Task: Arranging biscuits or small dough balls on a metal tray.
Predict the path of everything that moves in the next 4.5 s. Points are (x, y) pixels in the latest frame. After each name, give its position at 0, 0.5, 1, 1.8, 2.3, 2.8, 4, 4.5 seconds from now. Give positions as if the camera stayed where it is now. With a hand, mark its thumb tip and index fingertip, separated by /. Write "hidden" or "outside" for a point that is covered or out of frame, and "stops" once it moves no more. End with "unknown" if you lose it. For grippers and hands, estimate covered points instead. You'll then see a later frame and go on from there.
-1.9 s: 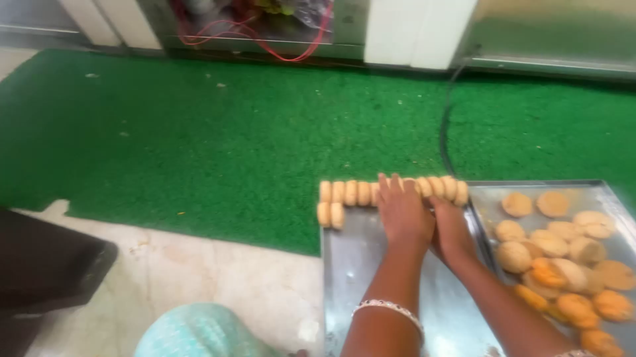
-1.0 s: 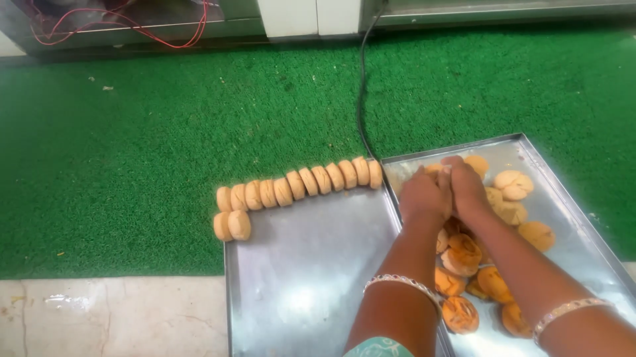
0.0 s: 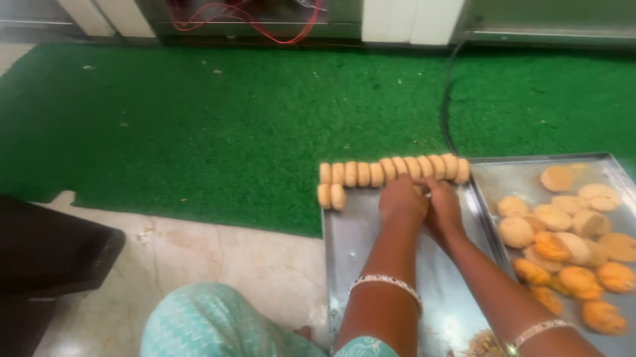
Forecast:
round tan biscuit: (422, 188) (386, 189) (349, 190) (351, 188) (353, 196) stops
round tan biscuit: (556, 178) (556, 178) (556, 178) (556, 178) (556, 178) (553, 175) (500, 167) (401, 195)
left hand: (425, 198)/(409, 185) (371, 202)/(369, 192) (354, 191)/(320, 172) (358, 186)/(317, 168) (440, 182)/(415, 154) (529, 198)/(514, 170) (485, 181)/(481, 159) (393, 186)/(392, 171)
right hand: (413, 198)/(417, 182) (369, 206)/(372, 195) (361, 204)/(355, 188) (368, 188)/(357, 191) (451, 193)/(439, 184) (542, 181)/(557, 168) (486, 169)/(511, 165) (403, 206)/(399, 188)

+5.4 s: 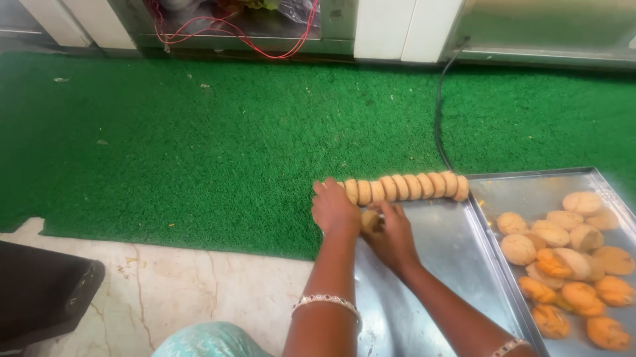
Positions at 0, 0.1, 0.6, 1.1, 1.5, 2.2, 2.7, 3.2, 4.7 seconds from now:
round tan biscuit: (581, 203) (581, 203) (581, 203) (581, 203) (581, 203) (592, 195) (585, 198) (553, 183) (386, 211)
left hand: (348, 205)/(331, 186) (353, 208)/(333, 189) (367, 213)/(336, 187) (364, 200)/(332, 171) (401, 195)/(396, 163) (583, 220)/(568, 195) (587, 223)/(569, 198) (548, 209)/(528, 171) (373, 223)/(376, 206)
right hand: (358, 225)/(371, 205) (357, 222)/(369, 204) (371, 211)/(374, 198) (367, 204)/(379, 196) (445, 192)/(446, 193) (586, 201)/(585, 189) (576, 205)/(590, 185) (556, 196)/(557, 172) (385, 214)/(388, 209)

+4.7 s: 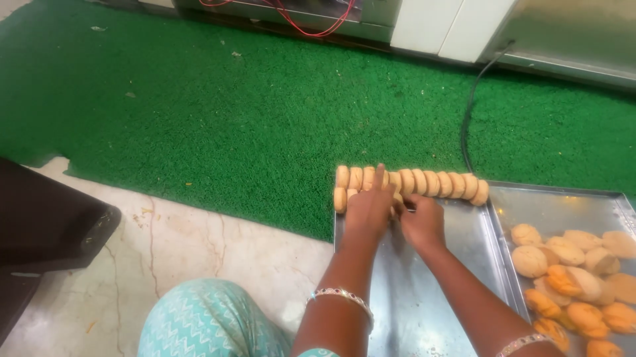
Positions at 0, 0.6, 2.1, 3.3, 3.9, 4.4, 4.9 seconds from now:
round tan biscuit: (620, 244) (620, 244) (626, 229) (447, 210) (422, 209) hidden hidden
left hand: (383, 209)/(389, 193) (419, 221)/(417, 183) (633, 235)/(609, 222) (436, 210)/(428, 205) (408, 210)/(408, 206) (408, 215)/(412, 206) (413, 217)/(416, 203)
right hand: (396, 201)/(399, 198) (437, 190)/(437, 202) (614, 236)/(620, 227) (441, 215)/(446, 209) (411, 210)/(419, 209) (413, 204)/(416, 206) (415, 203)/(416, 203)

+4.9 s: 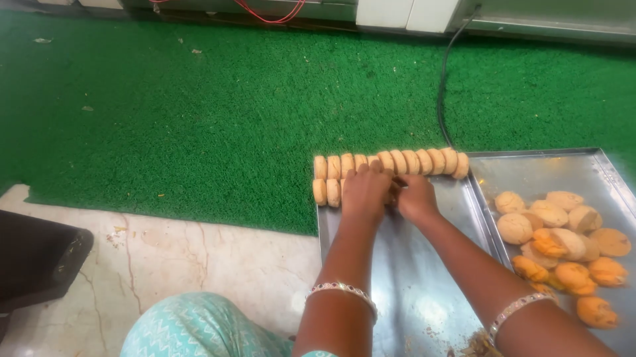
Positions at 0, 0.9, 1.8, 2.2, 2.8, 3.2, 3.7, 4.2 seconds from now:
round tan biscuit: (584, 219) (584, 219) (579, 203) (585, 206) (525, 184) (424, 190) (395, 187) hidden
left hand: (387, 198)/(389, 183) (429, 193)/(447, 160) (554, 227)/(557, 200) (560, 230)/(562, 197) (518, 208)/(512, 176) (409, 194)/(410, 181) (384, 192)/(384, 177) (384, 189)/(384, 176)
right hand: (389, 183)/(390, 183) (443, 175)/(448, 176) (563, 211)/(562, 193) (585, 222)/(567, 196) (518, 192)/(519, 173) (415, 190)/(420, 184) (390, 189)/(397, 186) (391, 185)/(395, 180)

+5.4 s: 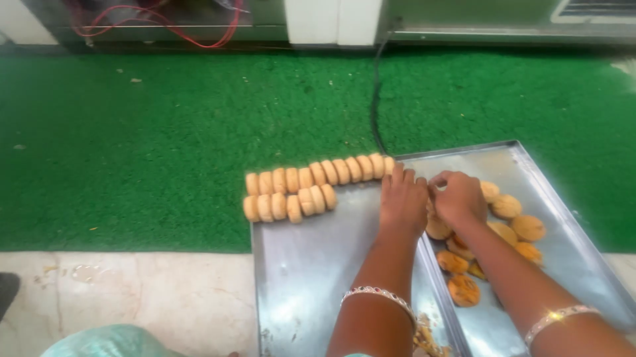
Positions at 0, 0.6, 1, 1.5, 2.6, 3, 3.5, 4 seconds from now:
round tan biscuit: (488, 190) (483, 186) (488, 180) (493, 168) (352, 185) (347, 189) hidden hidden
left hand: (420, 207)/(420, 184) (464, 212)/(458, 191) (474, 210)/(464, 188) (474, 198)/(471, 168) (355, 185)/(353, 178) (345, 193)/(345, 179) (349, 198)/(343, 185) (351, 193)/(340, 173)
right hand: (430, 188)/(432, 183) (471, 187)/(474, 182) (475, 188)/(495, 171) (483, 167)/(497, 178) (350, 194)/(353, 189) (355, 199)/(354, 186) (358, 195)/(356, 181) (362, 187)/(373, 180)

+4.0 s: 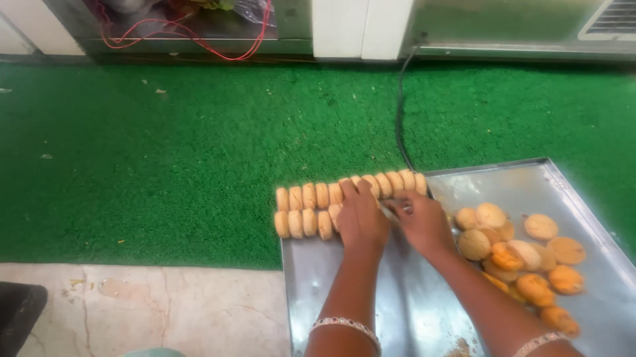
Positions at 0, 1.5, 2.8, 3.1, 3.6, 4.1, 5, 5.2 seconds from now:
round tan biscuit: (541, 227) (548, 213) (394, 209) (391, 207) (391, 206) (392, 209) stops
left hand: (377, 210)/(366, 190) (530, 239)/(526, 200) (387, 253)/(367, 244) (372, 254)/(357, 250) (367, 251)/(359, 253) (396, 245)/(385, 247) (526, 242)/(521, 221) (539, 249)/(527, 206)
right hand: (388, 204)/(397, 197) (529, 219)/(535, 200) (391, 212)/(396, 203) (388, 209)/(396, 202) (389, 203)/(392, 206) (395, 200)/(401, 206) (534, 226)/(537, 220) (544, 237)/(578, 214)

